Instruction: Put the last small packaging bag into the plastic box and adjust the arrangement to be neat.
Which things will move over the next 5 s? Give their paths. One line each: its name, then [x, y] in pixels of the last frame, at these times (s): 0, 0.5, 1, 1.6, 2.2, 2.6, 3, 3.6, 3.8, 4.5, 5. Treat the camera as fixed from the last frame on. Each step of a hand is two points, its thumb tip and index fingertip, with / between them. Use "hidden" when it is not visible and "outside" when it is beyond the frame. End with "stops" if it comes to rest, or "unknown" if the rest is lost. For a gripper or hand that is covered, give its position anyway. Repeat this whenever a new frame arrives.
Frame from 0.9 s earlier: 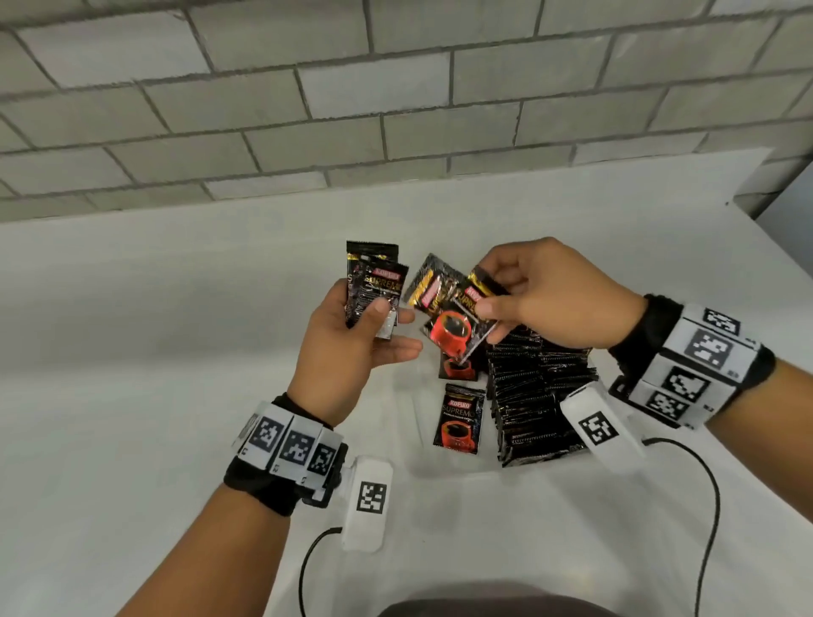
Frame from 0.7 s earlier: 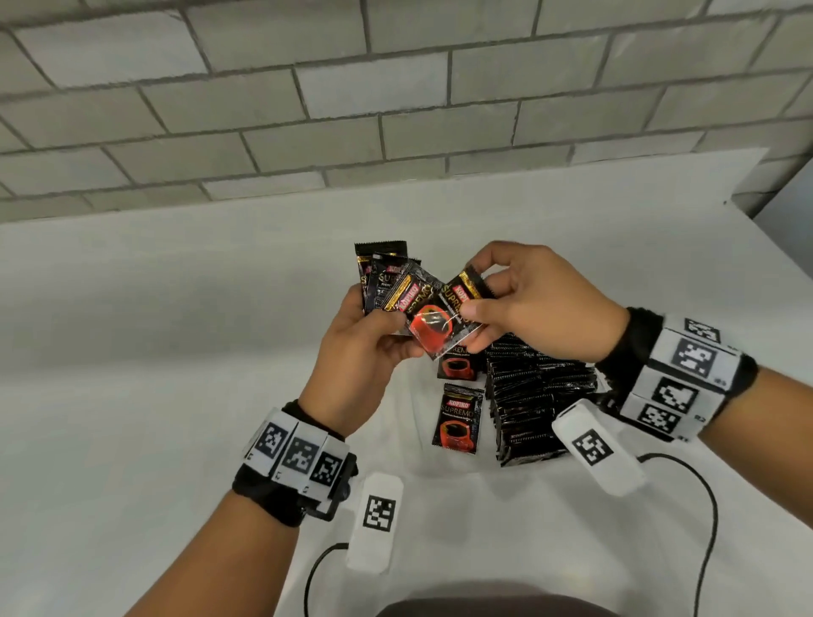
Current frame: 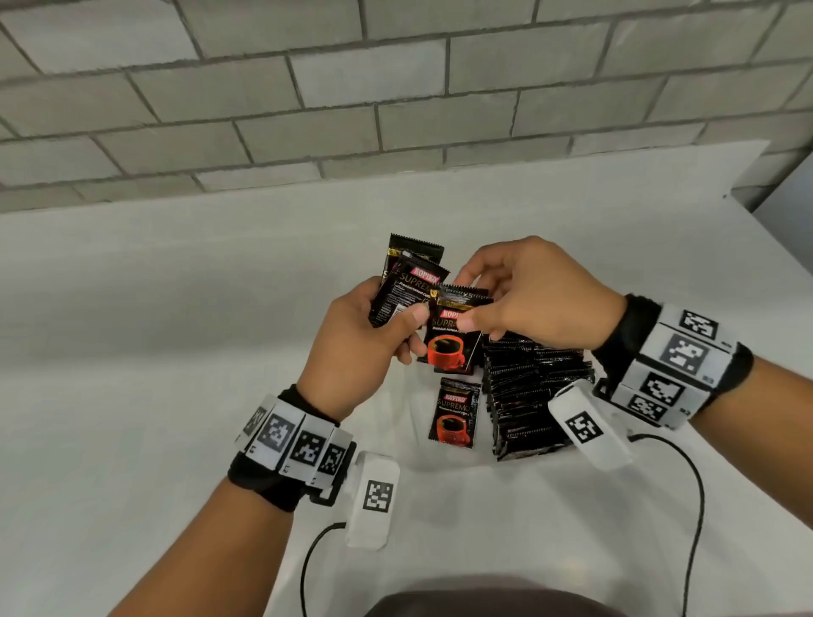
small bunch of black coffee sachets: [455, 329] [445, 321] [449, 342] [453, 356] [458, 353] [458, 353] hidden hidden hidden hidden hidden
black coffee sachet with red cup: [453, 412] [453, 412] [453, 412] [453, 412] [453, 412] [469, 422] [465, 394] [466, 362] stops
black coffee sachet with red cup: [409, 261] [395, 275] [370, 302] [371, 298] [496, 270] [499, 282] [504, 277] [511, 275] [509, 274] [483, 299] [446, 313]
black coffee sachet with red cup and barcode: [405, 293] [392, 305] [373, 329] [376, 327] [494, 283] [496, 295] [501, 290] [508, 289] [506, 288] [475, 305] [455, 325]
left hand: [419, 304]/[415, 299] [414, 332]/[396, 311] [379, 333]/[380, 326] [373, 341]/[375, 326] [449, 394]/[450, 406] [454, 431]/[447, 387] [444, 374]/[451, 364] [442, 349]/[448, 341] [445, 351]/[448, 334] [403, 301]/[427, 281] [439, 338]/[425, 303]
right hand: [457, 324]/[455, 291] [451, 313]/[450, 303] [465, 328]/[460, 332] [457, 350]/[444, 310] [498, 272]/[494, 256] [501, 286]/[496, 268] [505, 279]/[503, 263] [515, 279]/[513, 261] [512, 280]/[510, 262] [504, 307]/[493, 307] [499, 293]/[479, 273]

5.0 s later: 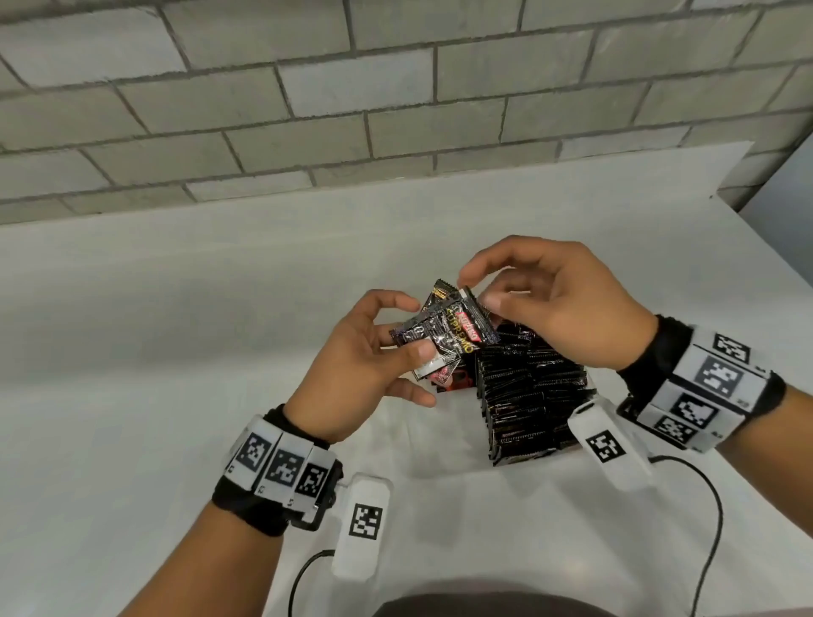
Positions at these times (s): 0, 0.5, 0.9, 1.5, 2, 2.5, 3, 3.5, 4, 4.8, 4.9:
black coffee sachet with red cup: [438, 321] [468, 315] [443, 358] [451, 366] [456, 380] hidden hidden hidden hidden hidden hidden
black coffee sachet with red cup and barcode: [447, 332] [391, 353] [332, 355] [349, 358] [420, 354] [439, 369] [456, 373] [451, 376] [458, 376] stops
left hand: [432, 346]/[417, 310] [379, 360]/[362, 351] [322, 364]/[309, 358] [340, 365]/[327, 361] [413, 400]/[408, 375] [376, 373]/[375, 353] [412, 388]/[402, 334] [410, 386]/[407, 336] [506, 468]/[488, 433] [423, 354]/[415, 335] [426, 353]/[417, 333]
right hand: [490, 300]/[470, 280] [487, 299]/[484, 290] [455, 354]/[446, 342] [453, 359]/[453, 336] [434, 342]/[431, 326] [447, 345]/[434, 339] [458, 347]/[451, 345] [453, 348]/[447, 336] [577, 470]/[571, 424] [578, 341]/[572, 305] [570, 345]/[561, 303]

